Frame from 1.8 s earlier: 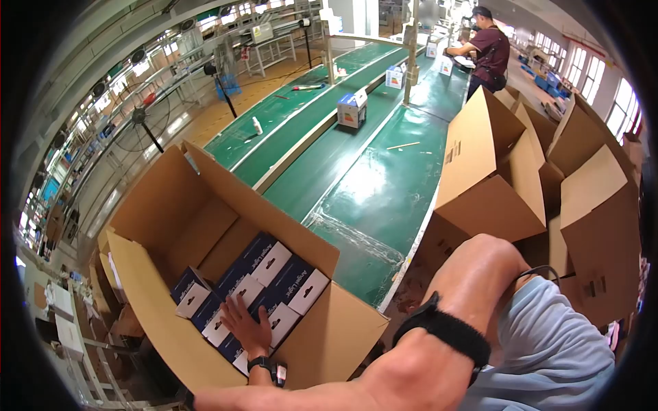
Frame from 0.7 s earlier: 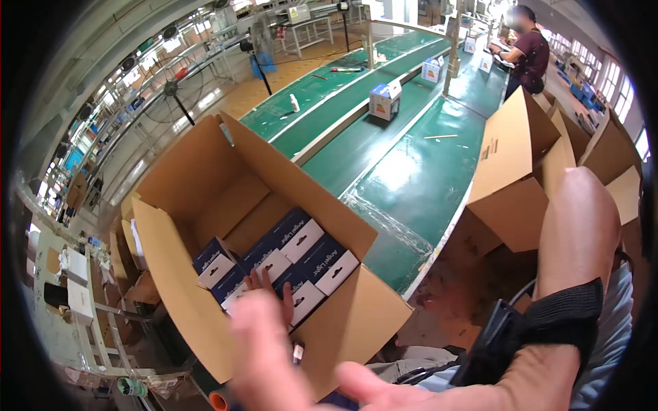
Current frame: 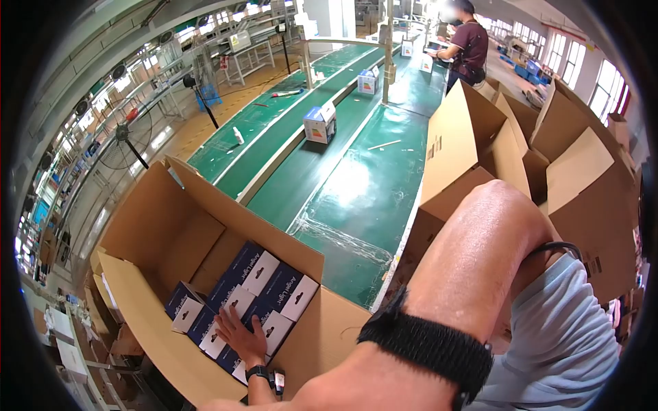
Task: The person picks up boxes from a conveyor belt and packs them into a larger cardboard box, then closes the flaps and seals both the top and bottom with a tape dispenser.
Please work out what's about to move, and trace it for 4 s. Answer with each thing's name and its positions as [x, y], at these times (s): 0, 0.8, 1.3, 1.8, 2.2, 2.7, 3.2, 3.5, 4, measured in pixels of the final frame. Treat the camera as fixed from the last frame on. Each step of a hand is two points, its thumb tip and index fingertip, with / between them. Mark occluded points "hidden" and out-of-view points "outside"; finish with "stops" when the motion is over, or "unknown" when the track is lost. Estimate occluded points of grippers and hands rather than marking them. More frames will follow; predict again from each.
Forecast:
blue and white light bulb box: [320, 123] [320, 123] [320, 123] [320, 123] [320, 123] [320, 123] [320, 123] [320, 123] [264, 121]
right hand: outside outside outside outside outside outside [308, 190]/[303, 169] [314, 164]/[318, 143] [286, 163]/[291, 142]

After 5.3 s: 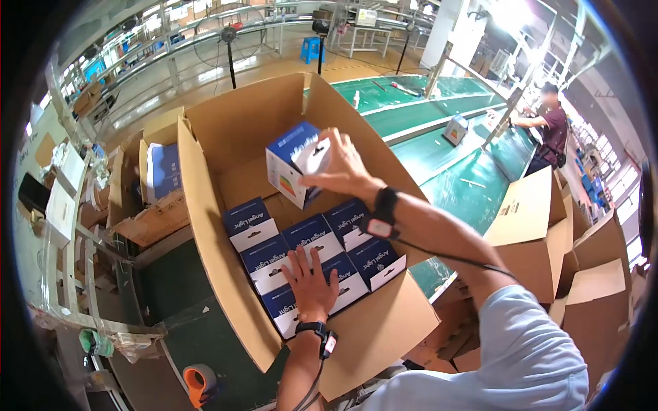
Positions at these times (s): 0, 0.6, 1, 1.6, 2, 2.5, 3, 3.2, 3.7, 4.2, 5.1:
blue and white light bulb box: [297, 162] [286, 204] [281, 207] [292, 205] stops
left hand: [333, 271]/[312, 250] [333, 272]/[312, 251] [334, 273]/[313, 251] [334, 275]/[312, 252] [321, 274]/[316, 253] [445, 316]/[446, 294] unknown
right hand: [305, 182]/[321, 138] [288, 217]/[291, 180] [274, 217]/[278, 186] [289, 243]/[279, 209] [344, 282]/[337, 260] [336, 288]/[331, 265] [337, 283]/[331, 261] stops

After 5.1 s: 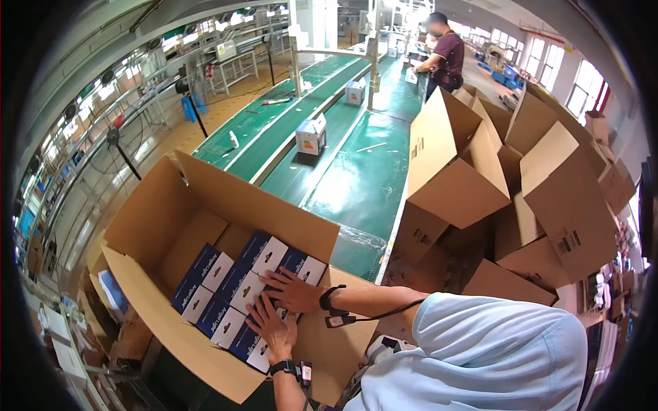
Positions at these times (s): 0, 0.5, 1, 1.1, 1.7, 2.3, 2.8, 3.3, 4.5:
blue and white light bulb box: [311, 136] [311, 136] [311, 136] [311, 136] [295, 143] [222, 105] [191, 227] [225, 240] [234, 235]
left hand: [293, 313]/[262, 295] [291, 310]/[265, 298] [297, 303]/[257, 295] [297, 298]/[257, 292] [295, 299]/[256, 296] [290, 298]/[255, 295] stops
right hand: [277, 305]/[264, 292] [348, 251]/[339, 234] [325, 155]/[328, 132] [318, 151]/[323, 130] [304, 155]/[304, 140] [263, 95]/[260, 77] [209, 237]/[197, 203] [238, 264]/[233, 237] [174, 293]/[167, 276]

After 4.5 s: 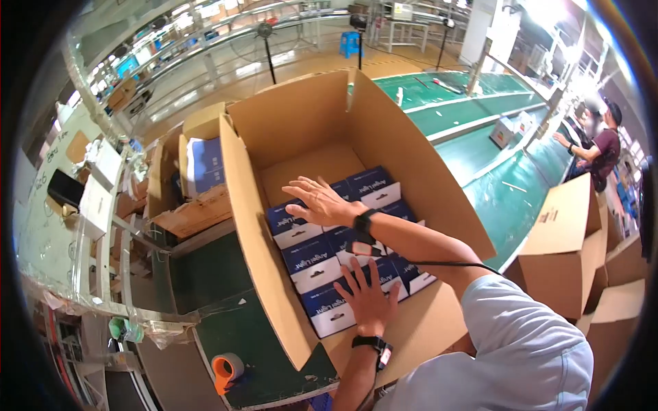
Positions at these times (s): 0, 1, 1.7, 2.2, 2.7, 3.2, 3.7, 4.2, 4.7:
left hand: [398, 283]/[370, 261] [366, 290]/[336, 261] [366, 290]/[336, 261] [364, 290]/[343, 262] [364, 290]/[343, 262] [367, 267]/[335, 240] unknown
right hand: [288, 210]/[286, 187] [381, 268]/[378, 241] [312, 257]/[304, 226] [315, 252]/[306, 227] [363, 246]/[359, 212] [355, 242]/[355, 211] stops

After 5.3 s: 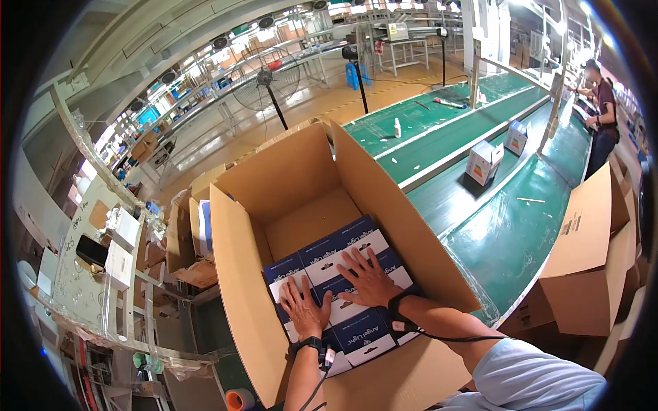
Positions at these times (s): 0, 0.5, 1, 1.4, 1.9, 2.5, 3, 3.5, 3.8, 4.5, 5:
right hand: [341, 296]/[341, 267] [340, 296]/[341, 266] [340, 296]/[341, 265] [340, 296]/[341, 265] [341, 296]/[341, 266] [342, 296]/[341, 267] outside outside outside outside [463, 190]/[466, 170]

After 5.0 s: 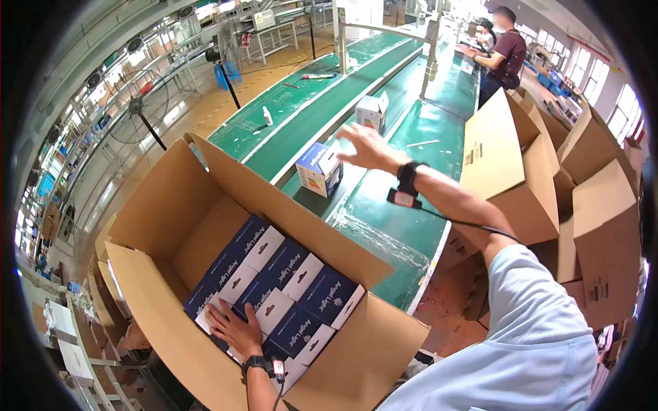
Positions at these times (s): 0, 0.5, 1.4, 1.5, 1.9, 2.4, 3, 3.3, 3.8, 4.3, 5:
blue and white light bulb box: [320, 170] [308, 169] [130, 234] [148, 252] [177, 280] [174, 276] [181, 280] stops
blue and white light bulb box: [371, 113] [371, 113] [371, 113] [371, 113] [371, 113] [371, 113] [371, 113] [371, 113] [349, 133] [339, 142] [326, 127]
right hand: [338, 157]/[336, 136] [315, 186]/[312, 160] [159, 227]/[157, 176] [166, 249]/[162, 209] [189, 291]/[190, 257] [185, 289]/[180, 259] [177, 274]/[177, 264] [180, 273]/[174, 261] [182, 165]/[178, 141] [348, 153]/[354, 125] [344, 122]/[351, 117]

